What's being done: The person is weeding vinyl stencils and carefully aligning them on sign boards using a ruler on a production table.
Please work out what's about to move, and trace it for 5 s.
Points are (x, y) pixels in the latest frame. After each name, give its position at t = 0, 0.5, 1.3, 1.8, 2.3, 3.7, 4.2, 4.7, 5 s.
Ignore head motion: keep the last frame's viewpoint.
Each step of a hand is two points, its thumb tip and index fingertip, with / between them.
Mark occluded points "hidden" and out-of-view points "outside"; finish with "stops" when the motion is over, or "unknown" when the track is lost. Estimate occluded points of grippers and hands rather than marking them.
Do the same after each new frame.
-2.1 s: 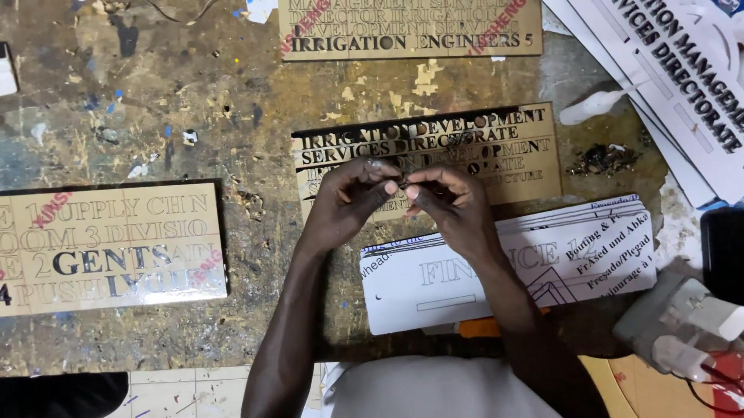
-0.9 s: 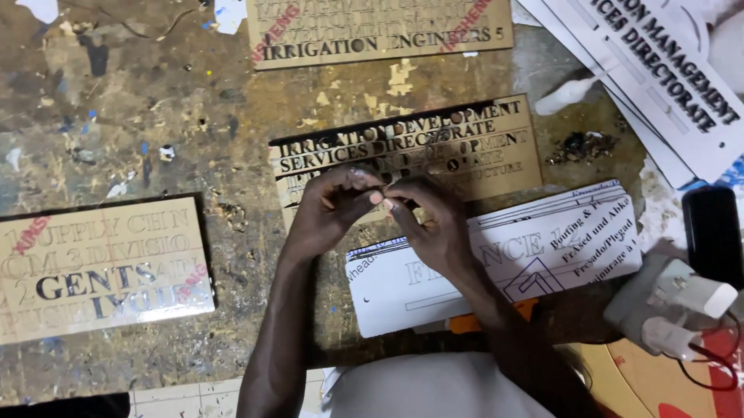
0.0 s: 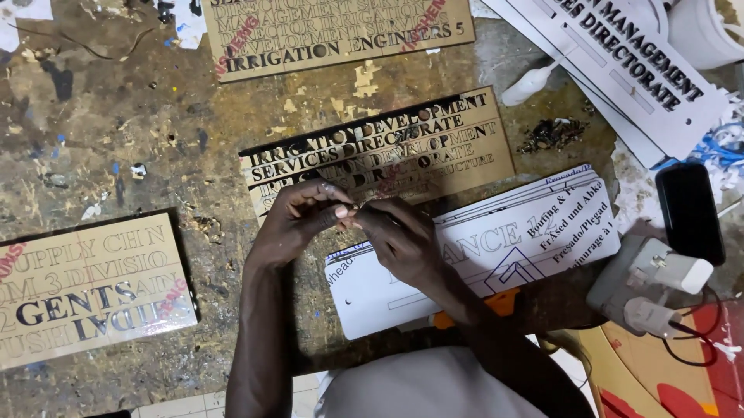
small cut-out letter piece: (352, 209) (350, 208) (349, 200) (374, 193) (384, 195) (363, 187) stops
left hand: (347, 214)/(352, 202) (342, 216)/(349, 201) (345, 206)/(355, 186) (366, 198)/(378, 180) (376, 199)/(379, 184) (359, 191)/(362, 179) stops
right hand: (363, 218)/(352, 218) (364, 216)/(352, 216) (425, 169)/(424, 161) (398, 193)/(394, 185) (408, 194)/(398, 185) (423, 158)/(413, 155) (430, 160)/(416, 155) (420, 165)/(415, 160) (432, 164)/(422, 157)

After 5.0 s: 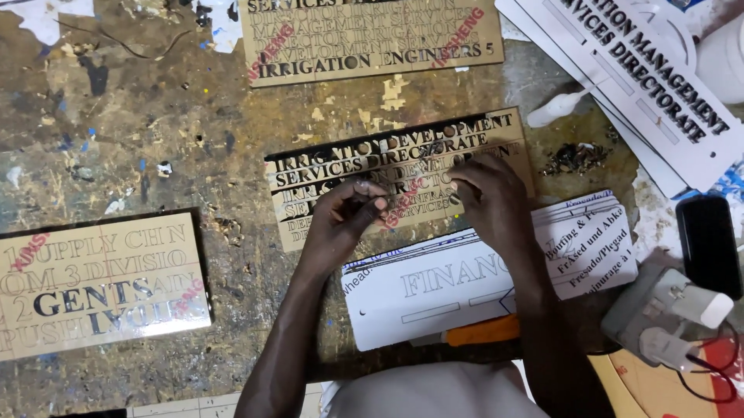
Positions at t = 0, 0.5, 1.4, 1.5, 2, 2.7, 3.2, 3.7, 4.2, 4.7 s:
small cut-out letter piece: (388, 199) (380, 192) (323, 178) (316, 177) (296, 174) (314, 177) (361, 208) (332, 198) (320, 198) hidden
left hand: (384, 201)/(385, 191) (371, 198)/(373, 186) (318, 177)/(319, 169) (310, 173)/(312, 166) (289, 171)/(291, 163) (309, 179)/(310, 167) (350, 214)/(351, 195) (321, 201)/(319, 177) (325, 200)/(319, 187) (340, 204)/(336, 195)
right hand: (456, 180)/(447, 173) (456, 206)/(448, 192) (446, 196)/(436, 181) (431, 195)/(419, 177) (387, 199)/(372, 185) (389, 196)/(372, 179) (375, 205)/(363, 191) (397, 195)/(394, 186) (392, 204)/(389, 193) (392, 205)/(390, 195)

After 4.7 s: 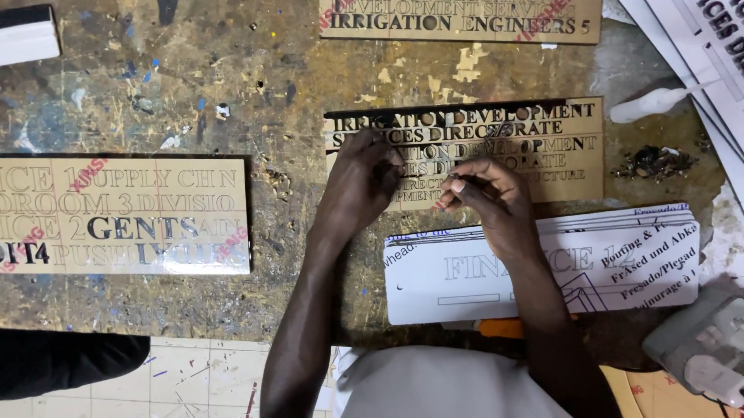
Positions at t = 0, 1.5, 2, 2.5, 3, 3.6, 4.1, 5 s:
left hand: (398, 175)/(395, 165) (402, 175)/(409, 169) (417, 183)/(417, 174) (340, 132)/(333, 110) (455, 199)/(453, 191) (410, 153)/(411, 142) (384, 136)/(388, 132) (416, 155)/(415, 147)
right hand: (454, 184)/(453, 173) (464, 190)/(461, 179) (471, 191)/(468, 180) (490, 193)/(485, 182) (469, 197)/(465, 185) (491, 136)/(498, 123) (546, 142)/(551, 123) (589, 165)/(589, 147)

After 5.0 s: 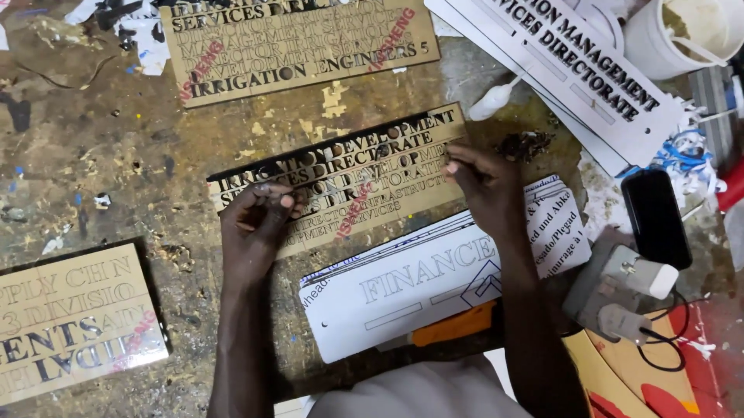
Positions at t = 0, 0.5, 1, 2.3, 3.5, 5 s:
left hand: (289, 198)/(288, 191) (289, 197)/(290, 189) (289, 197)/(290, 189) (289, 197)/(291, 187) (277, 193)/(280, 187) (273, 195)/(276, 186)
right hand: (450, 167)/(448, 151) (418, 151)/(403, 143) (422, 157)/(408, 150) (408, 171)/(401, 152) (394, 206)/(390, 190) (354, 197)/(341, 186)

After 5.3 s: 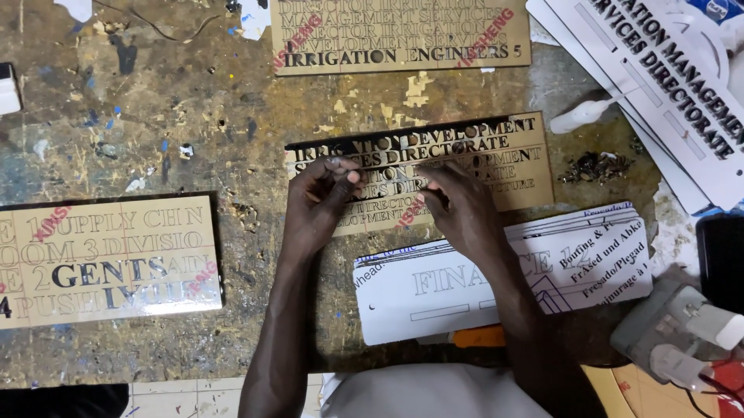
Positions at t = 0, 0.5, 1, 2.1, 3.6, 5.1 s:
left hand: (357, 173)/(358, 166) (358, 173)/(359, 166) (359, 173)/(360, 167) (381, 189)/(376, 178) (265, 151)/(263, 147) (289, 154)/(287, 150)
right hand: (425, 191)/(413, 174) (481, 167)/(471, 147) (472, 147)/(463, 140) (402, 190)/(386, 166) (374, 186)/(357, 178) (375, 198)/(355, 184)

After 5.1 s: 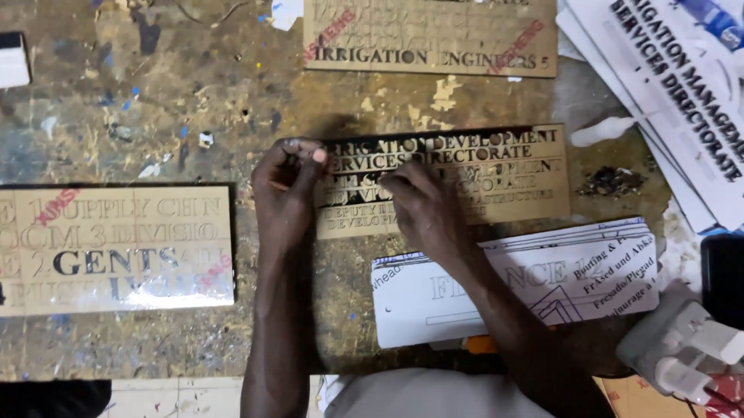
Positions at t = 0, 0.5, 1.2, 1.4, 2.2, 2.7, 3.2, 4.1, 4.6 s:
left hand: (324, 150)/(322, 146) (329, 150)/(326, 147) (364, 168)/(358, 157) (355, 163)/(349, 153) (379, 175)/(374, 164) (343, 179)/(340, 174) (297, 165)/(298, 158) (299, 169)/(299, 160) (303, 170)/(306, 159)
right hand: (399, 199)/(381, 185) (403, 203)/(387, 195) (480, 185)/(468, 170) (481, 180)/(469, 170) (568, 209)/(565, 194) (516, 223)/(511, 205) (369, 198)/(360, 188) (371, 192)/(355, 186) (370, 216)/(350, 208)

